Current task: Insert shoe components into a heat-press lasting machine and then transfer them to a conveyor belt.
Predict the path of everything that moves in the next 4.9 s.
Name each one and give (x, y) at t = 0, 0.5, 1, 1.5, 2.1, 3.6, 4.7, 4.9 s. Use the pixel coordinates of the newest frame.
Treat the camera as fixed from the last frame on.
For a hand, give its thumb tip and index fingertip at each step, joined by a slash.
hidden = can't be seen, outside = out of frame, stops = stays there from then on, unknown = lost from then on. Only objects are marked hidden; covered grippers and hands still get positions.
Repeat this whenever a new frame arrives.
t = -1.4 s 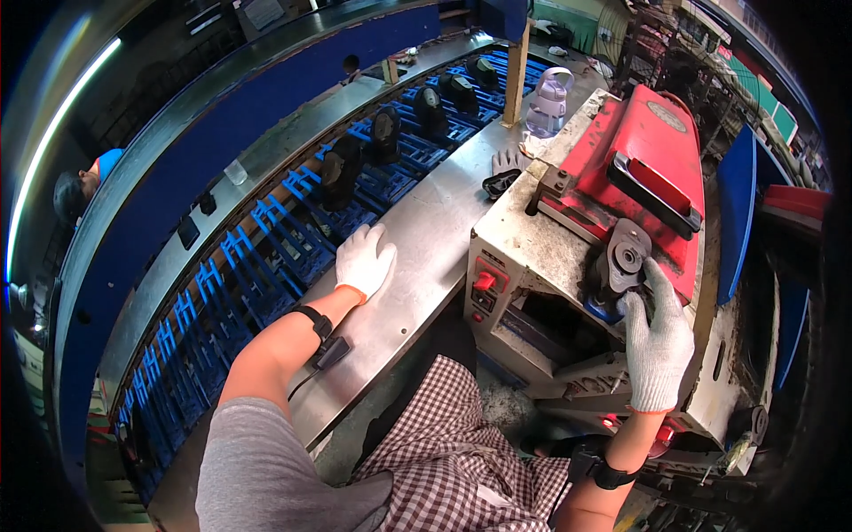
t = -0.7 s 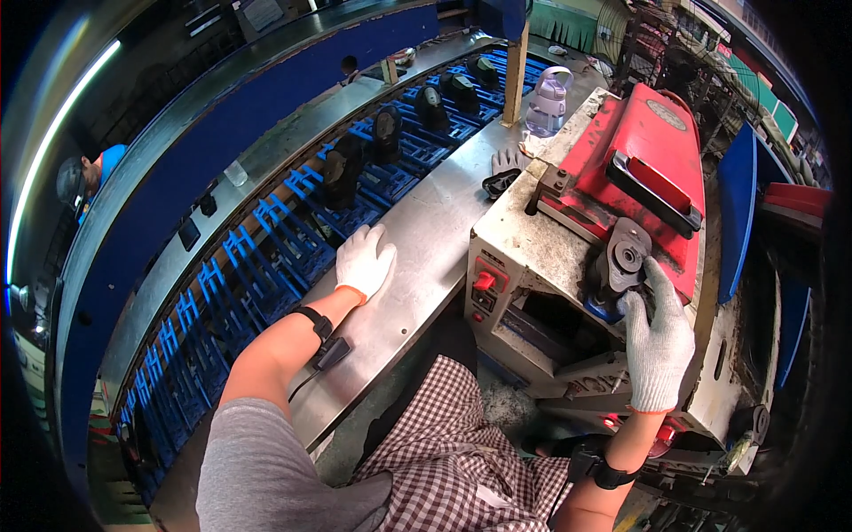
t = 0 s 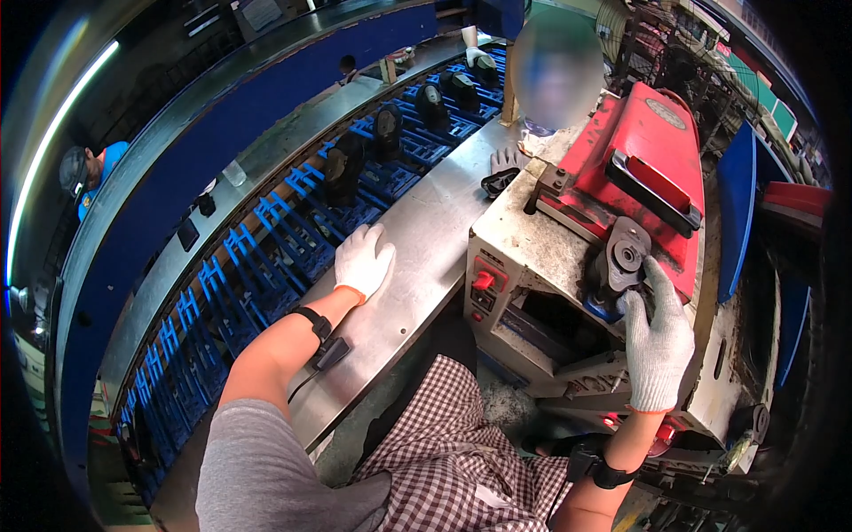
black shoe on a green last: hidden hidden hidden hidden hidden (224, 300) (778, 346) (781, 331)
left hand: (389, 248)/(380, 228) (389, 248)/(379, 228) (387, 249)/(378, 228) (386, 249)/(377, 229) (384, 251)/(375, 231) (211, 277)/(217, 282) (776, 304)/(770, 216) unknown
right hand: (634, 298)/(654, 261) (634, 299)/(655, 261) (635, 298)/(655, 261) (635, 297)/(655, 260) (636, 298)/(656, 261) (641, 301)/(658, 265) (787, 386)/(785, 331) (795, 324)/(796, 303)

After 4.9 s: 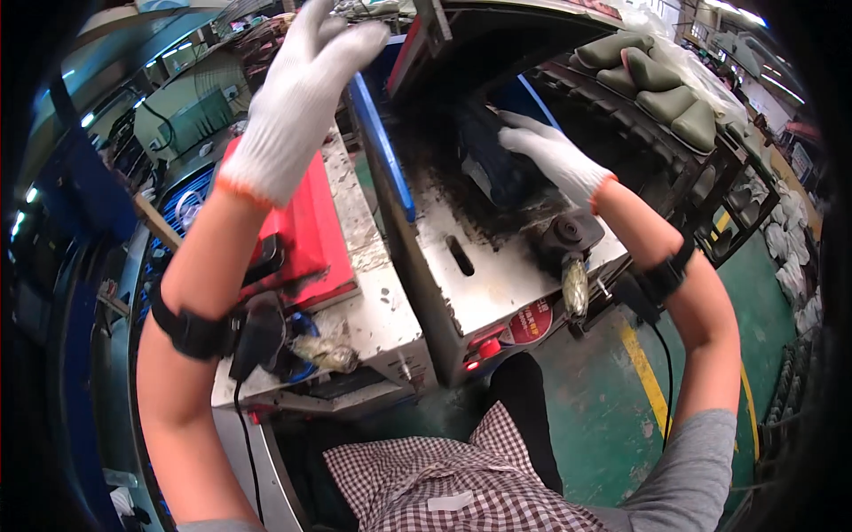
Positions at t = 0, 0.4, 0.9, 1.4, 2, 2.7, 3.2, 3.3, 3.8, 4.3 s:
red press lid with black handle: (499, 37) (507, 34) (529, 55) (494, 139) (474, 139) stops
left hand: (371, 29)/(339, 5) outside (483, 41)/(466, 15) (478, 207)/(453, 156) (479, 221)/(450, 177) (296, 269)/(275, 274) (298, 263)/(275, 260) stops
right hand: (502, 137)/(496, 115) (479, 183)/(479, 140) (515, 206)/(510, 170) (551, 302)/(540, 285) (557, 178)/(556, 159) (529, 157)/(530, 160) stops

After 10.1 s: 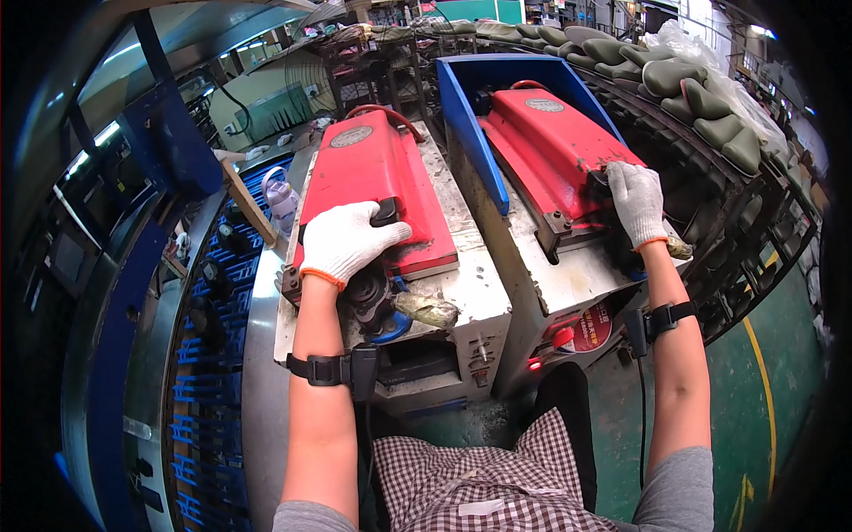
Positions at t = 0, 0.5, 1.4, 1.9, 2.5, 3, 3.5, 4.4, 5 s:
black shoe on a green last: hidden hidden hidden hidden (361, 201) (356, 192) (225, 342) (189, 358) (189, 358)
black shoe on a green last: hidden hidden hidden hidden hidden (165, 480) (165, 480) (199, 502) (205, 501)
red press lid with black handle: (369, 186) (369, 186) (369, 186) (369, 186) (339, 99) (295, 102) stops
left hand: (406, 231)/(376, 229) (406, 231)/(376, 228) (405, 228)/(381, 224) (391, 231)/(383, 229) (313, 94)/(292, 54) (270, 236)/(258, 212) (210, 352)/(222, 323) (184, 455)/(168, 467) (185, 477)/(203, 507)
right hand: (610, 169)/(611, 170) (611, 168)/(611, 169) (475, 239)/(472, 214) (339, 371)/(334, 314) (379, 216)/(384, 182) (369, 156)/(364, 164) (270, 315)/(266, 266) (381, 313)/(355, 296) (376, 309)/(351, 297)

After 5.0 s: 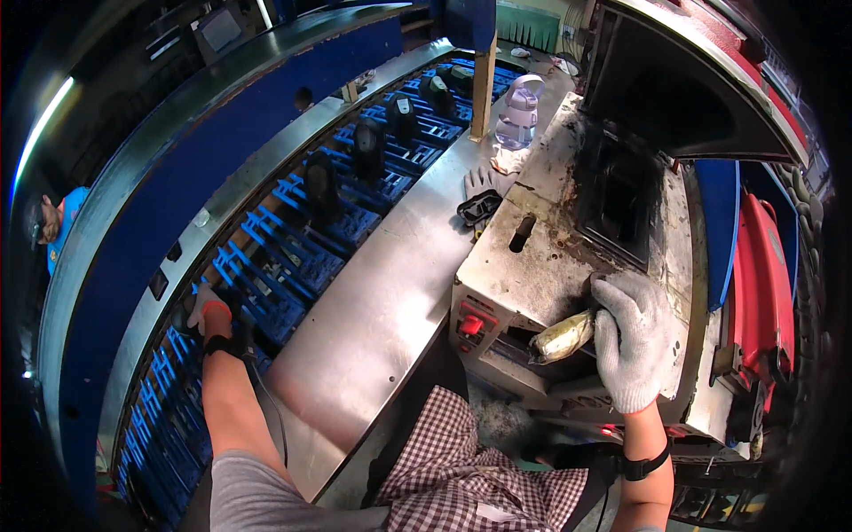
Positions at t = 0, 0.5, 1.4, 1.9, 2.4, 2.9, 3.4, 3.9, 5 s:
black shoe on a green last: (206, 314) (252, 283) (627, 174) (637, 182) hidden hidden hidden hidden hidden
red press lid with black handle: (692, 80) (692, 80) (692, 80) (703, 93) (663, 185) (661, 190) (667, 184) stops
metal latch with taped lever: (756, 407) (756, 407) (756, 407) (756, 407) (756, 407) (756, 407) (758, 403) (740, 396) (742, 406)
left hand: (204, 285)/(200, 321) (221, 313)/(256, 283) (681, 48)/outside (720, 20)/outside (698, 172)/(682, 160) (638, 234)/(628, 232) (647, 235)/(644, 224) (736, 387)/(751, 365) unknown
right hand: (610, 317)/(604, 289) (597, 320)/(595, 290) (614, 176)/(635, 161) (657, 217)/(656, 190) (540, 370)/(509, 342) (578, 356)/(548, 342) (762, 411)/(767, 398) (757, 407)/(755, 405) (744, 338)/(763, 312)

